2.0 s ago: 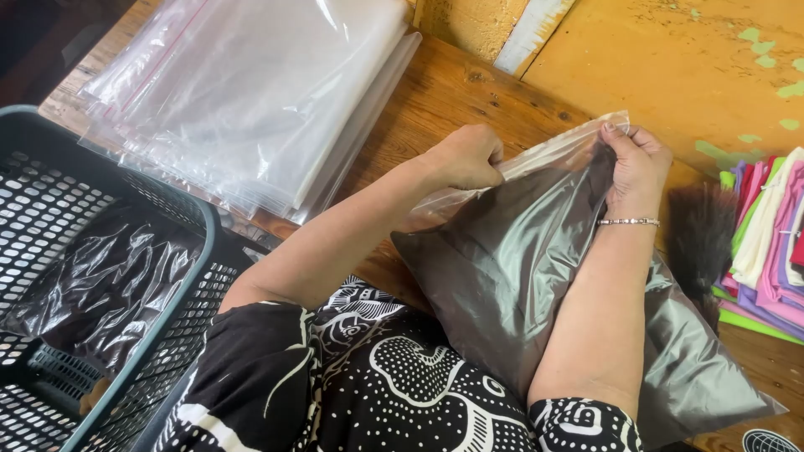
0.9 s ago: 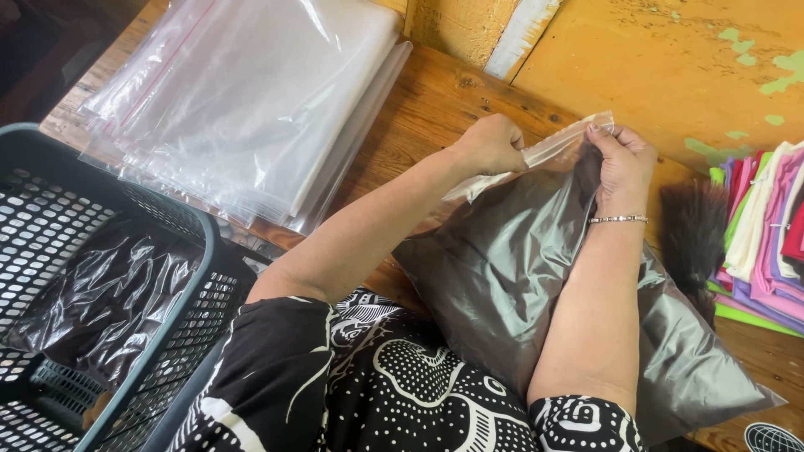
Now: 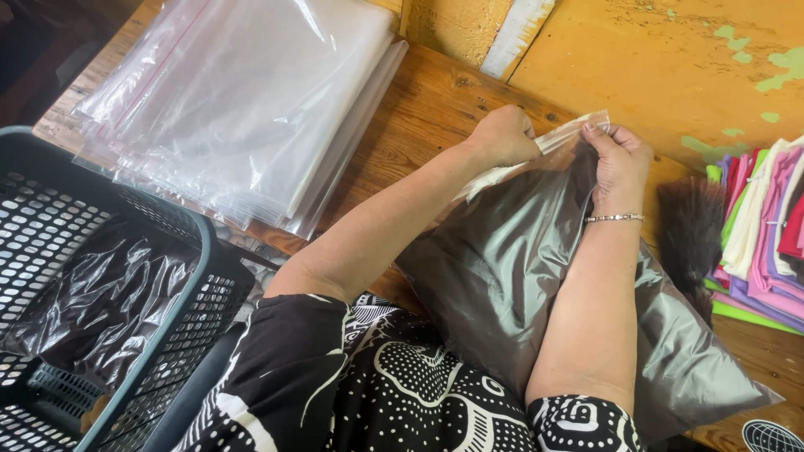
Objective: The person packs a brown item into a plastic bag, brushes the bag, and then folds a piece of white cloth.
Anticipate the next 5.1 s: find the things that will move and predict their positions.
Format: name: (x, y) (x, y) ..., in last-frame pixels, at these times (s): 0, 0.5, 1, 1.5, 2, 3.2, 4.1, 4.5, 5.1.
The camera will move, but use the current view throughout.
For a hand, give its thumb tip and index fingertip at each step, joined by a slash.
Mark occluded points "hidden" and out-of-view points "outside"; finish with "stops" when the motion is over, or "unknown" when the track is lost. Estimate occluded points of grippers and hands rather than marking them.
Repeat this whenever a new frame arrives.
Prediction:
left hand: (529, 154)/(529, 153) (528, 156)/(526, 153) (546, 149)/(542, 149) (555, 140)/(544, 139) (555, 144)/(551, 146) (554, 146)/(554, 152) (555, 141)/(557, 145) (557, 142)/(560, 144) (562, 144)/(560, 148)
right hand: (583, 124)/(589, 130) (577, 124)/(584, 132) (582, 122)/(587, 132) (590, 122)/(596, 133) (598, 115)/(595, 128) (571, 136)/(578, 134) (582, 127)/(586, 132) (592, 121)/(596, 127) (574, 131)/(582, 130)

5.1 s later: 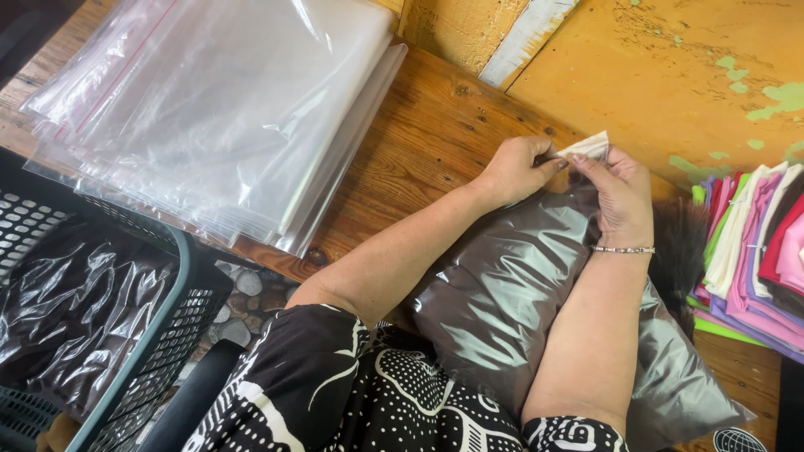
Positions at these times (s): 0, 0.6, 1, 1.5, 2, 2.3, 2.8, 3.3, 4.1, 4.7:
left hand: (559, 164)/(557, 166) (556, 160)/(555, 165) (551, 166)/(545, 173) (553, 169)/(550, 177) (546, 168)/(536, 178) (538, 173)/(534, 176) (540, 173)/(539, 173) (536, 179)/(530, 182) (520, 180)/(519, 180) (512, 180)/(502, 188)
right hand: (573, 153)/(581, 151) (566, 158)/(572, 155) (574, 158)/(583, 154) (561, 164)/(568, 156) (556, 163)/(563, 155) (555, 170)/(560, 163) (547, 170)/(555, 159) (557, 174)/(562, 164) (551, 169)/(558, 162) (592, 137)/(591, 152)

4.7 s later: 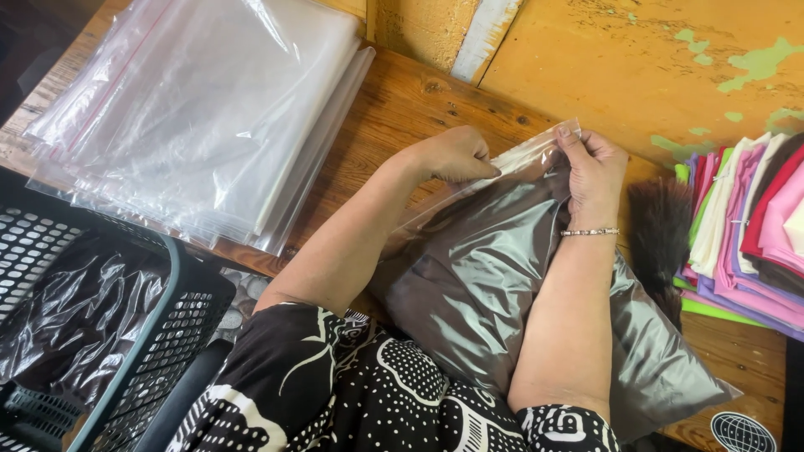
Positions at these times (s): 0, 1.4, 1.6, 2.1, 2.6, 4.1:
left hand: (484, 173)/(476, 182) (451, 192)/(447, 200) (453, 194)/(449, 202) (452, 196)/(450, 204) (457, 193)/(434, 200) (436, 186)/(430, 189)
right hand: (562, 126)/(563, 141) (561, 126)/(561, 140) (561, 127)/(561, 141) (560, 128)/(562, 142) (570, 123)/(608, 110) (459, 183)/(447, 172)

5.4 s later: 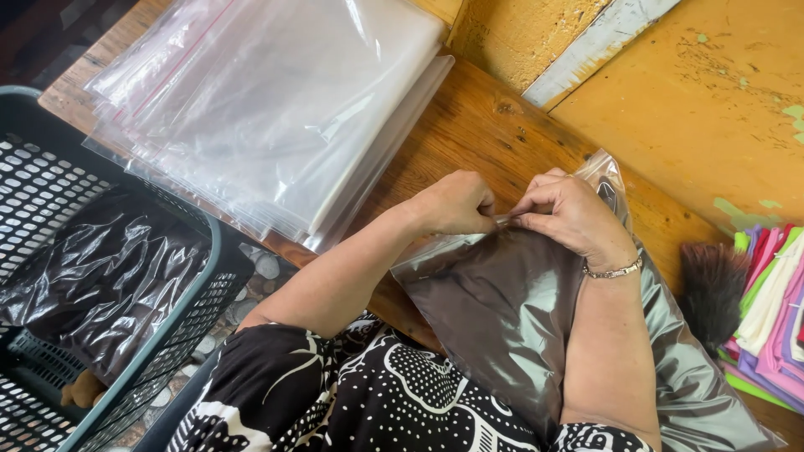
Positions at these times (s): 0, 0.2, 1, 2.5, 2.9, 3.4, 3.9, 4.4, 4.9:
left hand: (489, 224)/(485, 227) (486, 223)/(484, 226) (482, 224)/(476, 229) (487, 228)/(487, 228) (486, 232)/(484, 231) (479, 232)/(480, 232) (481, 225)/(475, 225) (477, 236)/(473, 239) (477, 231)/(475, 233)
right hand: (510, 224)/(512, 220) (509, 222)/(513, 219) (506, 220)/(506, 217) (506, 228)/(501, 218) (507, 229)/(500, 221) (499, 229)/(498, 224) (505, 219)/(505, 219) (502, 242)/(495, 229) (498, 236)/(495, 227)

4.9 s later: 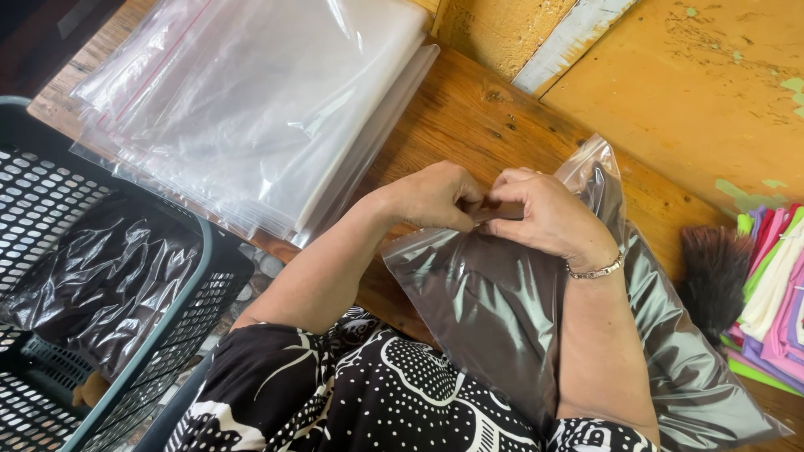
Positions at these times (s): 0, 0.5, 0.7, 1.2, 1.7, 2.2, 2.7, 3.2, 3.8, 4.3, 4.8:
clear zip bag with brown cloth: (546, 311) (550, 313) (549, 312) (549, 311) (553, 312) (563, 308) (564, 311) (546, 307) (568, 310) stops
left hand: (466, 223)/(464, 225) (453, 228)/(446, 231) (461, 232)/(457, 236) (463, 230)/(454, 231) (466, 229)/(457, 231) (461, 232)/(433, 215) (525, 223)/(500, 214) (498, 210)/(491, 207) (493, 209)/(476, 211) (499, 212)/(481, 214) (514, 208)/(485, 210)
right hand: (487, 228)/(484, 218) (492, 217)/(493, 220) (494, 219)/(490, 218) (482, 225)/(487, 228) (510, 209)/(513, 212) (573, 181)/(578, 182) (586, 165)/(585, 167) (522, 204)/(510, 196) (588, 174)/(584, 173) (624, 157)/(620, 151) (625, 147)/(631, 141)

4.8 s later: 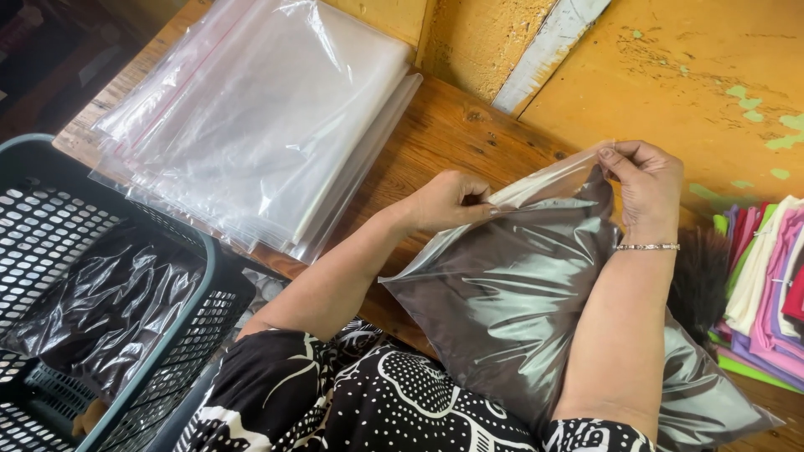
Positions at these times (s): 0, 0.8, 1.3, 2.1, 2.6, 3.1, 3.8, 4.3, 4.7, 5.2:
clear zip bag with brown cloth: (559, 304) (559, 302) (559, 302) (550, 304) (554, 300) (538, 322) (563, 280) (579, 284) (580, 277) (581, 274)
left hand: (498, 211)/(472, 214) (496, 219)/(470, 212) (500, 220)/(493, 208) (516, 179)/(501, 183) (521, 194)/(489, 200) (477, 194)/(467, 210) (473, 185)/(466, 194) (471, 179)/(464, 187) (473, 168)/(466, 184) (473, 165)/(468, 175)
right hand: (599, 152)/(604, 147) (591, 153)/(593, 149) (592, 148)/(594, 147) (576, 147)/(575, 144) (612, 137)/(626, 121) (622, 199)/(648, 189) (662, 198)/(708, 191) (483, 186)/(500, 160) (492, 193)/(505, 165) (491, 192)/(505, 165)

